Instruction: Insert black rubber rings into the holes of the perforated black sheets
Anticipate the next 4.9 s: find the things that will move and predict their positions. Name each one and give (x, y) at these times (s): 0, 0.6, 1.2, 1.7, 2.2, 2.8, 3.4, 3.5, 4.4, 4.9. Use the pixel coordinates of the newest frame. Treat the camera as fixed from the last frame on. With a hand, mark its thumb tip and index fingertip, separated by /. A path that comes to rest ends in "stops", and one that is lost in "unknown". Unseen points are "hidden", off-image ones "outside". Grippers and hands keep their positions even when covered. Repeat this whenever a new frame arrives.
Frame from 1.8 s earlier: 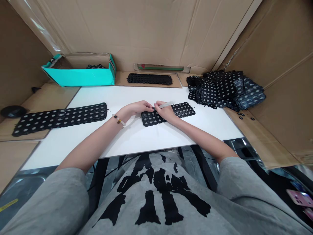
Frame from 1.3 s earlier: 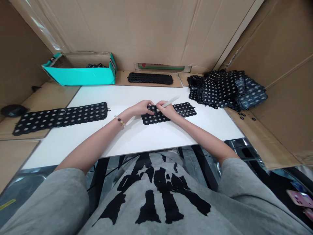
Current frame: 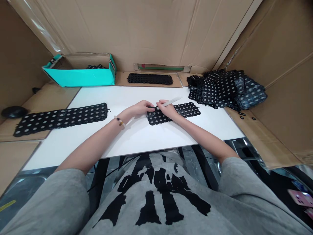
left hand: (156, 111)/(153, 112) (155, 115)/(154, 110) (155, 113)/(157, 108) (154, 113)/(155, 107) (156, 110)/(153, 109) (155, 110)/(150, 110) (155, 112)/(151, 111) (155, 113)/(151, 111) (154, 112)/(154, 106) (155, 111)/(150, 111)

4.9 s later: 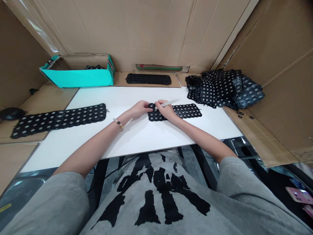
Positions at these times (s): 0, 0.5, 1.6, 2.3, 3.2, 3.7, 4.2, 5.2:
left hand: (154, 111)/(149, 111) (153, 111)/(148, 112) (152, 114)/(152, 109) (150, 111)/(147, 111) (156, 106)/(154, 104) (156, 104)/(155, 105) (154, 103)/(154, 105) (151, 98)/(149, 100)
right hand: (155, 102)/(160, 109) (155, 103)/(159, 109) (155, 101)/(158, 107) (153, 101)/(156, 108) (154, 94)/(156, 105) (154, 97)/(156, 102) (153, 98)/(156, 103) (158, 100)/(157, 99)

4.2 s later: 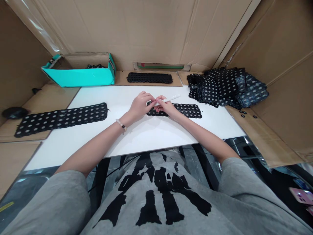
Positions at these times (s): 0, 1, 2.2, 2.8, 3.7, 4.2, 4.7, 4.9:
white pen-shaped tool: (167, 100) (168, 100) (169, 99) (244, 134) (234, 135) (239, 135) (258, 126) (236, 108)
left hand: (155, 102)/(155, 104) (151, 97)/(150, 99) (159, 106)/(154, 105) (153, 100)/(151, 101) (152, 99)/(151, 99) (153, 99)/(151, 99) (154, 105)/(153, 100) (154, 107)/(154, 103)
right hand: (154, 97)/(157, 102) (159, 99)/(158, 98) (157, 104)/(160, 105) (228, 136)/(232, 140) (227, 137)/(236, 141) (234, 139)/(232, 141) (245, 117)/(233, 125) (233, 98)/(212, 110)

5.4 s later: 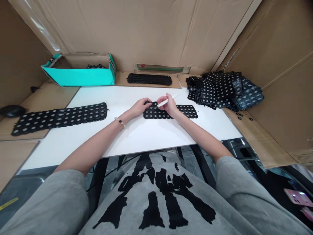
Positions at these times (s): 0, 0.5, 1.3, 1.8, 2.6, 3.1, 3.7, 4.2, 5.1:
black perforated rubber sheet: (170, 111) (170, 111) (170, 111) (167, 110) (167, 111) stops
white pen-shaped tool: (166, 101) (167, 100) (171, 98) (171, 98) (164, 105) (174, 95) (172, 98) (180, 97) (187, 95)
left hand: (152, 104)/(152, 105) (150, 112)/(150, 107) (151, 111)/(149, 109) (149, 108)/(153, 101) (145, 115)/(138, 113) (148, 109)/(149, 106) (148, 110)/(150, 107) (147, 108)/(149, 103) (147, 109)/(148, 105)
right hand: (161, 88)/(158, 102) (155, 98)/(157, 102) (158, 96)/(161, 98) (159, 94)/(161, 97) (157, 97)/(155, 98) (170, 88)/(166, 90) (166, 92)/(162, 94) (173, 97)/(170, 101) (179, 96)/(177, 99)

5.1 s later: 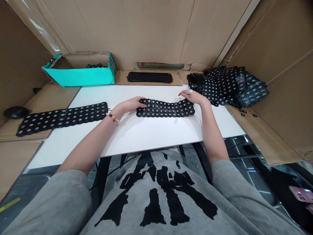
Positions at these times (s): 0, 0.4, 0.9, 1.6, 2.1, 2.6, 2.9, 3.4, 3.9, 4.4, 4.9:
white pen-shaped tool: (188, 93) (188, 88) (180, 91) (190, 88) (159, 100) (156, 106) (157, 101) (154, 105) stops
left hand: (147, 107)/(149, 104) (148, 107)/(149, 104) (148, 105)/(149, 104) (144, 110)/(147, 108) (140, 117)/(136, 113) (139, 116)/(133, 113) (139, 112)/(135, 112) (139, 113)/(132, 111) (140, 116)/(137, 114) (138, 117)/(134, 113) (139, 117)/(132, 114)
right hand: (180, 94)/(178, 97) (178, 89)/(174, 93) (170, 92)/(165, 96) (179, 87)/(176, 92) (147, 94)/(146, 103) (143, 107)/(146, 109) (144, 103)/(146, 105) (144, 108)/(144, 108) (143, 108)/(144, 109) (143, 109)/(145, 110) (143, 111)/(144, 112)

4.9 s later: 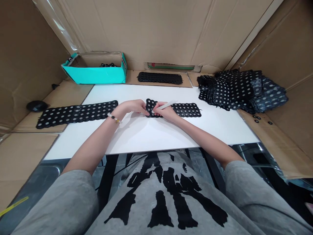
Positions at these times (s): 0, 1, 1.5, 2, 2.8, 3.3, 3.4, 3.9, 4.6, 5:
left hand: (149, 116)/(142, 113) (151, 115)/(143, 112) (155, 107)/(147, 109) (154, 110)/(149, 107) (154, 110)/(152, 105) (154, 110)/(152, 107) (154, 109)/(152, 107) (154, 112)/(155, 106) (154, 111)/(153, 108) (156, 107)/(148, 109)
right hand: (154, 110)/(155, 111) (153, 109)/(155, 111) (155, 103)/(157, 105) (158, 103)/(157, 104) (157, 107)/(157, 107) (156, 107)/(158, 107) (156, 107)/(158, 108) (156, 109)/(158, 109) (156, 108)/(157, 110) (154, 111)/(157, 112)

